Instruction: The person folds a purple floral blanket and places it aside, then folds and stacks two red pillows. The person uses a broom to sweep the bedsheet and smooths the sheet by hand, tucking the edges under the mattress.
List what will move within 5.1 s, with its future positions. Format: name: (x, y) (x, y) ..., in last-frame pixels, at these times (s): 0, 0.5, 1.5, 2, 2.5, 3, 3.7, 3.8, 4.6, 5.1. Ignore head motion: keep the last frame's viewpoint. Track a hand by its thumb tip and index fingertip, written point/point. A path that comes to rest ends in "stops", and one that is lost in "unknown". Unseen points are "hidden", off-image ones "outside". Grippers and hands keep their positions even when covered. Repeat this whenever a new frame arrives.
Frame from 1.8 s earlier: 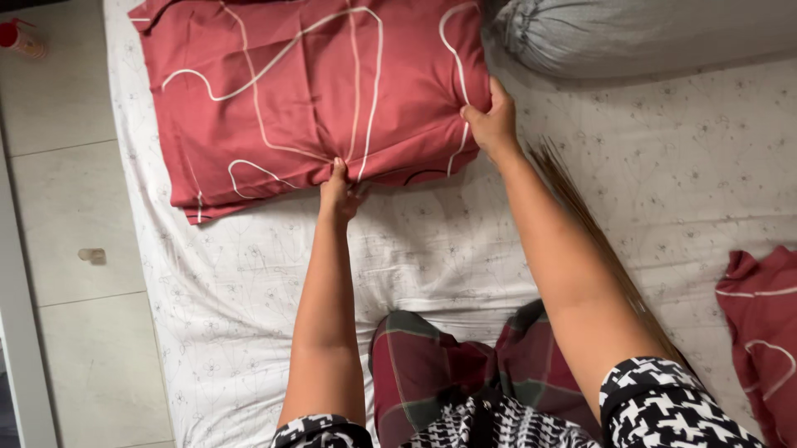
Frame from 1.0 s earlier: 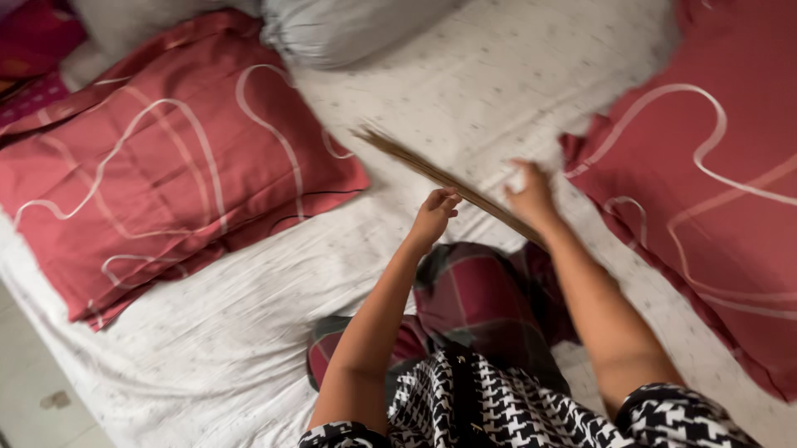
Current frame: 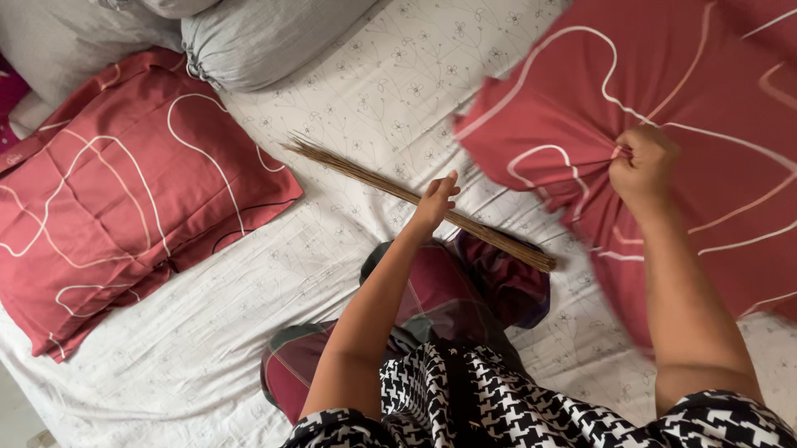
red patterned pillow: (648, 168) (426, 218) (89, 205) (52, 211) (111, 195) stops
red patterned bolster: hidden (568, 118) (568, 118) (568, 118) (568, 118) (568, 118) (715, 173) (685, 171) (505, 192) (501, 187)
red patterned bolster: hidden (768, 71) (768, 71) (768, 71) (768, 71) (768, 71) (768, 71) (768, 71) (711, 100) (675, 109)
left hand: (450, 176)/(450, 181) (291, 199)/(302, 193) (18, 307)/(34, 282) (80, 254)/(127, 250) (277, 204)/(286, 195) (493, 189)/(495, 184) (522, 159)/(519, 164) (527, 158)/(515, 170) (455, 139)/(406, 172) (456, 138)/(400, 168)
right hand: (625, 152)/(621, 152) (443, 218)/(443, 189) (207, 97)/(203, 48) (202, 213)/(191, 181) (347, 204)/(347, 186) (597, 165)/(628, 134) (683, 173)/(694, 163) (650, 169)/(658, 160) (675, 107)/(745, 42) (636, 120)/(653, 110)

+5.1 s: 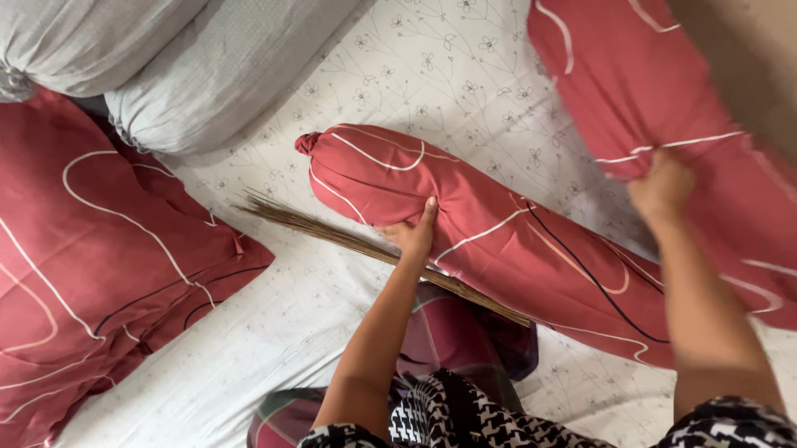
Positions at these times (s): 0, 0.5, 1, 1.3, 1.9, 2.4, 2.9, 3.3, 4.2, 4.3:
red patterned bolster: (486, 236) (464, 256) (422, 286) (350, 298) outside outside outside stops
red patterned bolster: (673, 143) (512, 160) (490, 167) (490, 167) (490, 167) (490, 167) (490, 167) (497, 177) (178, 234) (120, 253)
left hand: (433, 201)/(375, 228) (377, 241)/(378, 240) (329, 291)/(339, 284) (237, 336)/(239, 315) outside (0, 280)/outside (83, 267)/(21, 259) (264, 251)/(243, 236) (141, 321)/(196, 276) (75, 348)/(129, 287)
right hand: (630, 168)/(649, 158) (488, 178)/(480, 157) (457, 319)/(447, 257) (399, 317)/(381, 284) outside outside (280, 211)/(269, 140) (461, 220)/(468, 154) (23, 399)/outside outside

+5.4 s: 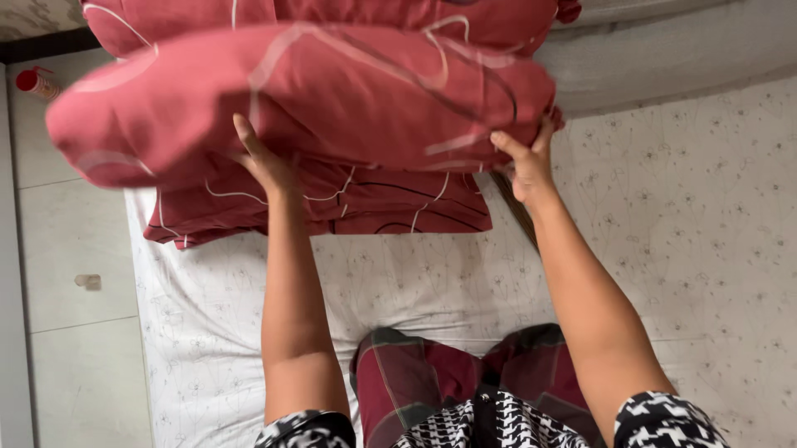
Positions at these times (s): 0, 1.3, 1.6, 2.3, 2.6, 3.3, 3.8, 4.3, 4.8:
red patterned bolster: (330, 15) outside outside outside outside hidden hidden hidden hidden
red patterned bolster: (305, 102) (294, 102) (284, 97) (295, 89) (322, 102) (303, 153) stops
stick broom: (521, 218) (521, 218) (521, 218) (521, 218) (521, 218) (540, 258) (721, 331) (792, 321) (795, 294)
left hand: (236, 124)/(216, 141) (319, 132)/(277, 101) (311, 115)/(261, 88) (333, 116)/(271, 56) (370, 135)/(358, 89) (527, 328)/(517, 292) (571, 355)/(564, 325) (651, 348)/(638, 300) (734, 349)/(682, 285)
right hand: (495, 137)/(539, 107) outside outside (523, 89)/(553, 61) (556, 257)/(569, 246) (576, 328)/(583, 308) (735, 402)/(746, 377) outside outside

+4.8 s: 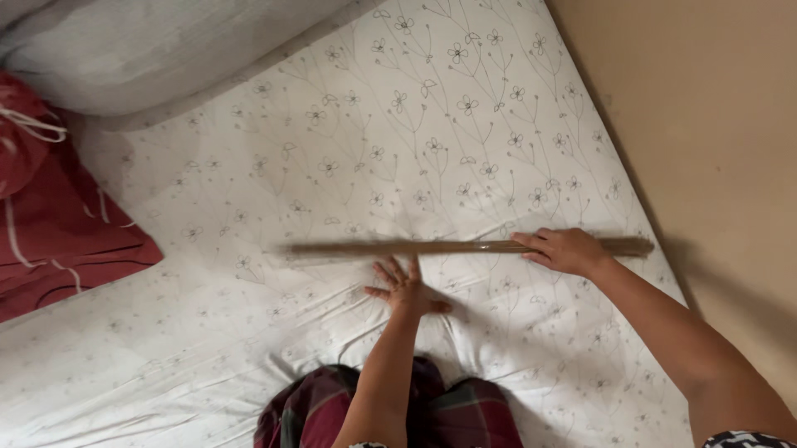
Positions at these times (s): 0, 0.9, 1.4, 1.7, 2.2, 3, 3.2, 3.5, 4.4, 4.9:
stick broom: (467, 248) (489, 94) (508, 117) (487, 168) (609, 206) (443, 357) (525, 250) (387, 368) (506, 376) (572, 403)
left hand: (453, 312)/(409, 250) (448, 308)/(414, 249) (449, 309)/(412, 249) (447, 310)/(408, 246) (455, 316)/(408, 254) (447, 365)/(413, 359) (432, 352)/(421, 350) (434, 355)/(426, 351) (499, 420)/(465, 407) (490, 432)/(477, 431)
right hand: (529, 249)/(518, 227) (555, 183)/(568, 164) (555, 181)/(571, 170) (514, 221)/(527, 214) (607, 239)/(621, 231) (528, 356)/(520, 337) (518, 265)/(527, 238) (480, 367)/(455, 343) (565, 381)/(555, 367) (589, 384)/(584, 369)

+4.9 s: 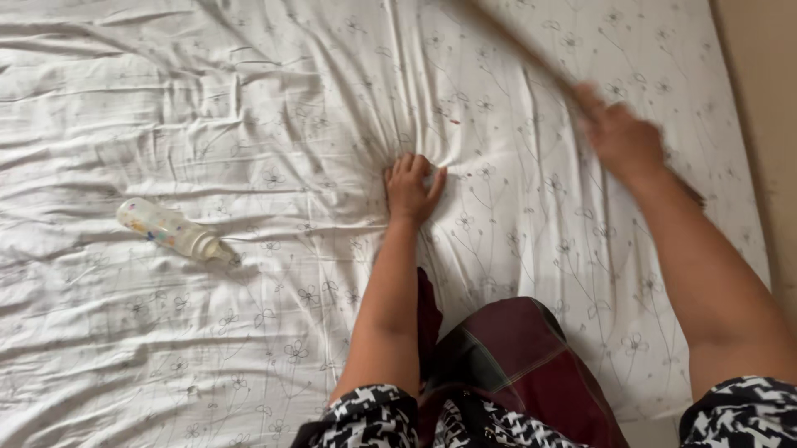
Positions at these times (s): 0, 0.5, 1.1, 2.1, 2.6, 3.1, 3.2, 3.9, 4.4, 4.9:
stick broom: (560, 85) (576, 176) (602, 215) (627, 220) (497, 259) outside stops
white floral bedsheet: (355, 205) (355, 205) (355, 205) (355, 205) (355, 205) (355, 205) (355, 205) (410, 249) outside outside
left hand: (443, 174)/(427, 177) (447, 201)/(425, 201) (516, 284)/(459, 237) (577, 351)/(536, 315) (537, 339)/(515, 304) (597, 366)/(544, 339) (617, 364)/(564, 343) (615, 281)/(605, 281) (484, 51)/(465, 37) outside
right hand: (586, 130)/(585, 92) (621, 285)/(629, 244) (624, 282)/(639, 246) (639, 278)/(657, 243) (543, 345)/(543, 304) (687, 382)/(647, 350) (693, 390)/(666, 366) (658, 281)/(655, 285) (505, 57)/(499, 35) (504, 22)/(501, 14)

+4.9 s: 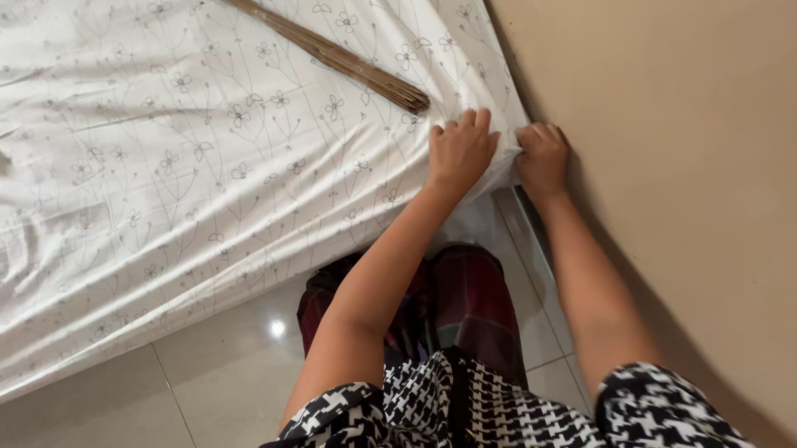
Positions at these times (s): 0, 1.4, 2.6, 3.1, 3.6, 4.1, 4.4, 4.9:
white floral bedsheet: (243, 149) (249, 157) (245, 171) (265, 181) (264, 173) (254, 175) stops
left hand: (497, 135)/(478, 125) (520, 143)/(515, 120) (469, 211)/(483, 212) (423, 207)/(441, 194) (391, 202)/(413, 186) (394, 187)/(417, 171) stops
right hand: (527, 147)/(523, 143) (498, 190)/(497, 184) (481, 181)/(478, 182) (503, 168)/(475, 167) (499, 164)/(471, 157) (476, 174)/(454, 165) (464, 168)/(443, 161) (473, 179)/(455, 170)

